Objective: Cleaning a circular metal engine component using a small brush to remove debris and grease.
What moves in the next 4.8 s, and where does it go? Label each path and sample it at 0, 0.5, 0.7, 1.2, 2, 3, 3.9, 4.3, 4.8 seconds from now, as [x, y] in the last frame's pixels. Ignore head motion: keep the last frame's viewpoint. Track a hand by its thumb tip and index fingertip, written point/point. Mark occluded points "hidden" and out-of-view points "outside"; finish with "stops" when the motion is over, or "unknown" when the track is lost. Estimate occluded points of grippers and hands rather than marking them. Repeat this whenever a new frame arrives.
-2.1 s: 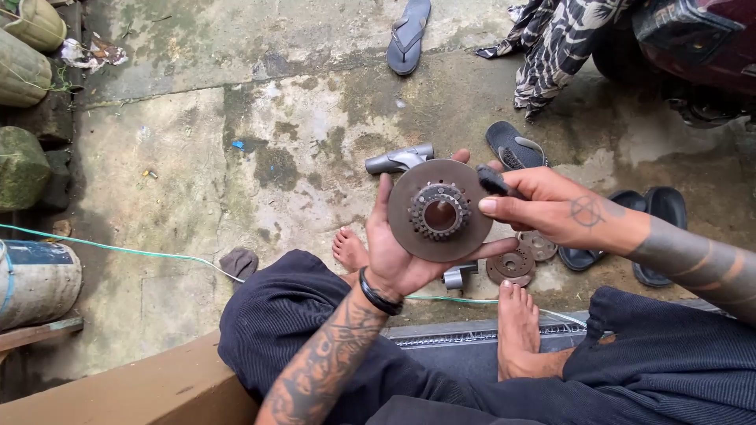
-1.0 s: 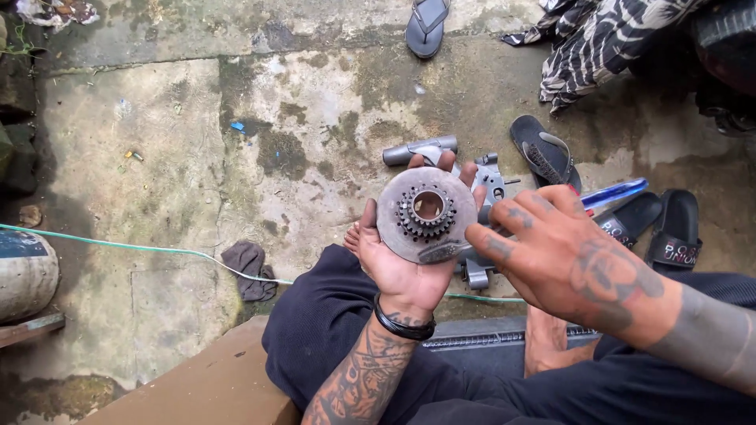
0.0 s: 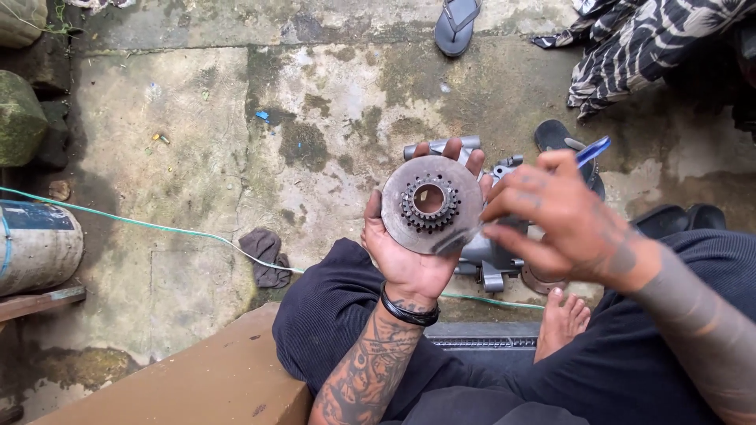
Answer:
round metal clutch plate with gear: [431, 204] [442, 208] [445, 211] [449, 212] [455, 218] [454, 215] [457, 216] [442, 211] [440, 211]
blue-handled toothbrush: [523, 195] [573, 178] [575, 169] [538, 213] [604, 164] [571, 198] [598, 171] [577, 190] [561, 192]
left hand: [380, 192]/[423, 144] [388, 186]/[429, 138] [396, 186]/[439, 143] [402, 188]/[447, 145] [409, 189]/[462, 145] [406, 189]/[454, 150] [405, 193]/[457, 150] [384, 193]/[427, 155] [384, 195]/[416, 153]
right hand: [490, 233]/[492, 225] [524, 213]/[529, 210] [527, 206]/[529, 197] [496, 254]/[493, 248] [552, 198]/[555, 197] [517, 232]/[516, 227] [551, 207]/[547, 210] [511, 222]/[510, 222] [510, 227]/[511, 216]

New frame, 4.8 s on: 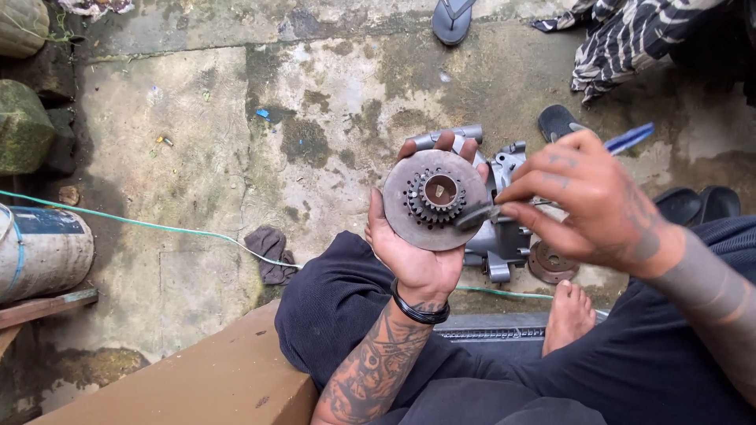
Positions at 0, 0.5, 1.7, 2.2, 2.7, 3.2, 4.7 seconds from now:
round metal clutch plate with gear: [435, 199] [429, 197] [441, 202] [465, 210] [482, 218] [498, 226] [506, 236]
blue-handled toothbrush: [555, 176] [514, 226] [609, 150] [578, 173] [579, 160] [588, 159] [577, 138]
left hand: [379, 186]/[409, 143] [368, 188]/[402, 140] [380, 188]/[437, 139] [402, 192]/[471, 143] [428, 181]/[500, 161] [456, 184]/[497, 186] [478, 191]/[521, 186]
right hand: [505, 213]/[506, 202] [475, 245]/[469, 231] [551, 158]/[553, 147] [534, 169]/[531, 163] [529, 174]/[525, 161] [519, 184]/[522, 175] [523, 191]/[529, 189]

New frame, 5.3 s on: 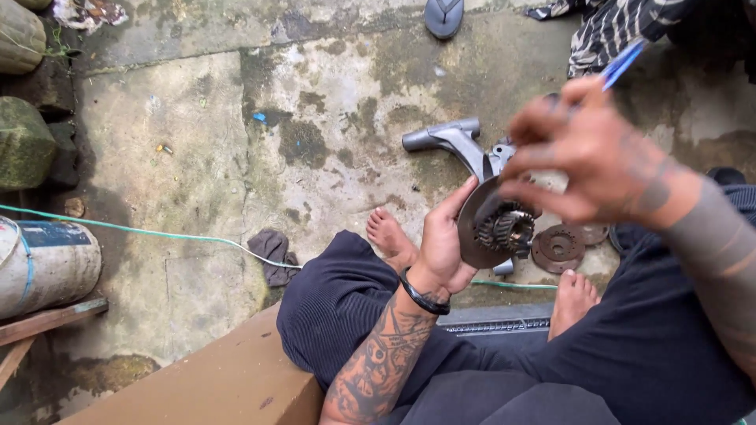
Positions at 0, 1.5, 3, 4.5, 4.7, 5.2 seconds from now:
round metal clutch plate with gear: [496, 223] [499, 231] [425, 191] stops
blue-handled toothbrush: [562, 130] [570, 134] [519, 201] [533, 187] [535, 188] [540, 192]
left hand: [469, 180]/[509, 180] [469, 187]/[521, 183] [363, 178]/[406, 154] [366, 181]/[406, 148] stops
right hand: [505, 189]/[511, 182] [514, 180]/[516, 171] [464, 208]/[475, 206] [478, 191]/[491, 193] [481, 197]/[493, 194] [485, 202]/[496, 203]

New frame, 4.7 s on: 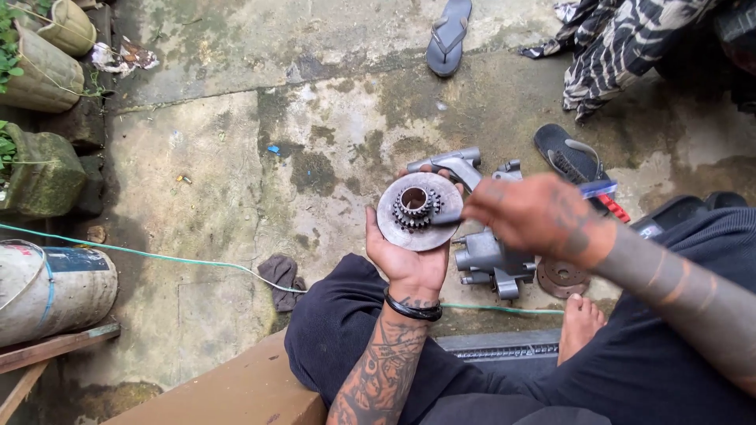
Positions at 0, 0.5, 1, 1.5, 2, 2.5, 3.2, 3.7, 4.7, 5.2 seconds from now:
round metal clutch plate with gear: [419, 210] [422, 209] [426, 211] [423, 210] [425, 208] [425, 207] [446, 212] [460, 219] [481, 233] [486, 242]
blue-handled toothbrush: [522, 203] [526, 207] [522, 218] [525, 211] [545, 185] [551, 173] [543, 174] [537, 186] [526, 191] [520, 188]
left hand: [368, 203]/[404, 172] [370, 199]/[407, 171] [374, 199]/[408, 175] [373, 197]/[412, 171] [372, 194]/[412, 165] [376, 196]/[415, 158] [390, 201]/[426, 182] [408, 197]/[459, 172] [437, 190]/[486, 193] [457, 199]/[490, 199]
right hand: [472, 212]/[483, 210] [475, 216]/[487, 218] [473, 233]/[488, 233] [474, 222]/[488, 220] [492, 191]/[505, 188] [499, 172]/[508, 172] [496, 166]/[505, 169] [488, 184]/[497, 182] [490, 215]/[486, 206] [488, 228]/[493, 227]

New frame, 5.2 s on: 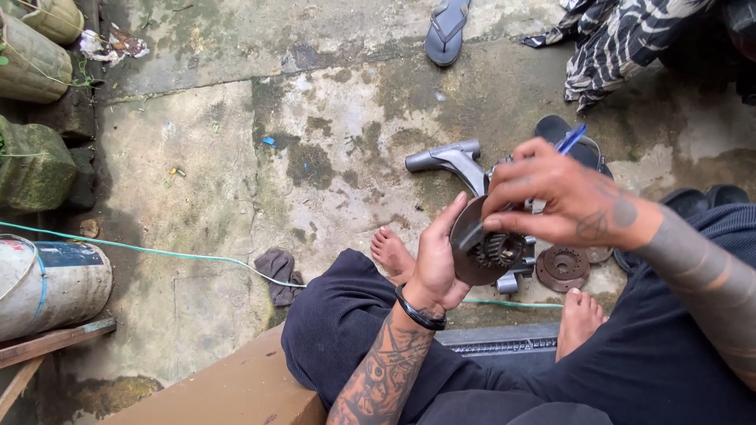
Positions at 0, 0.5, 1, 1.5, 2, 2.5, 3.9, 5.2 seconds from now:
round metal clutch plate with gear: [488, 242] [487, 251] [471, 253] [432, 207] [416, 205] [410, 207] [489, 237] [484, 234]
blue-handled toothbrush: [523, 188] [526, 176] [534, 160] [541, 193] [526, 218] [496, 219] [538, 171] [553, 187]
left hand: [457, 198]/[492, 198] [469, 204]/[498, 201] [467, 200]/[495, 212] [381, 193]/[419, 157] [363, 205]/[390, 161] [359, 209]/[381, 164] [455, 195]/[489, 190] [452, 199]/[498, 185]
right hand: [490, 229]/[495, 227] [487, 229]/[490, 231] [478, 251]/[484, 248] [459, 234]/[460, 222] [463, 225]/[478, 223] [453, 239]/[462, 232] [483, 204]/[494, 203] [510, 211]/[519, 216]

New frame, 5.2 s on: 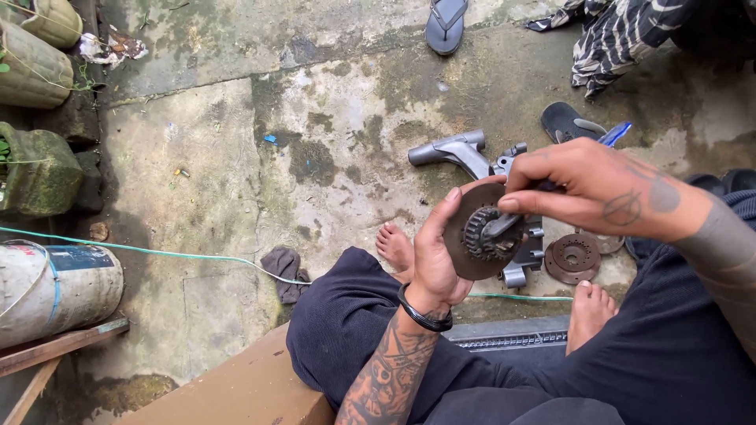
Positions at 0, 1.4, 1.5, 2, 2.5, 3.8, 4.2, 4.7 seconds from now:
round metal clutch plate with gear: [486, 230] [436, 204] [436, 205] [439, 205] [439, 206] [433, 207] [434, 207] [455, 218]
blue-handled toothbrush: [556, 181] [556, 186] [558, 189] [549, 189] [549, 197] [522, 213] [544, 176] [531, 178]
left hand: [452, 195]/[499, 179] [419, 195]/[427, 153] [418, 195]/[426, 153] [422, 197]/[430, 155] [419, 197]/[430, 155] [412, 197]/[427, 150] [385, 185]/[428, 150] [418, 192]/[461, 161]
right hand: [512, 206]/[521, 211] [496, 193]/[497, 178] [494, 193]/[505, 188] [492, 209]/[494, 195] [503, 210]/[499, 197] [525, 219]/[531, 232] [537, 177]/[528, 161] [505, 194]/[492, 182]

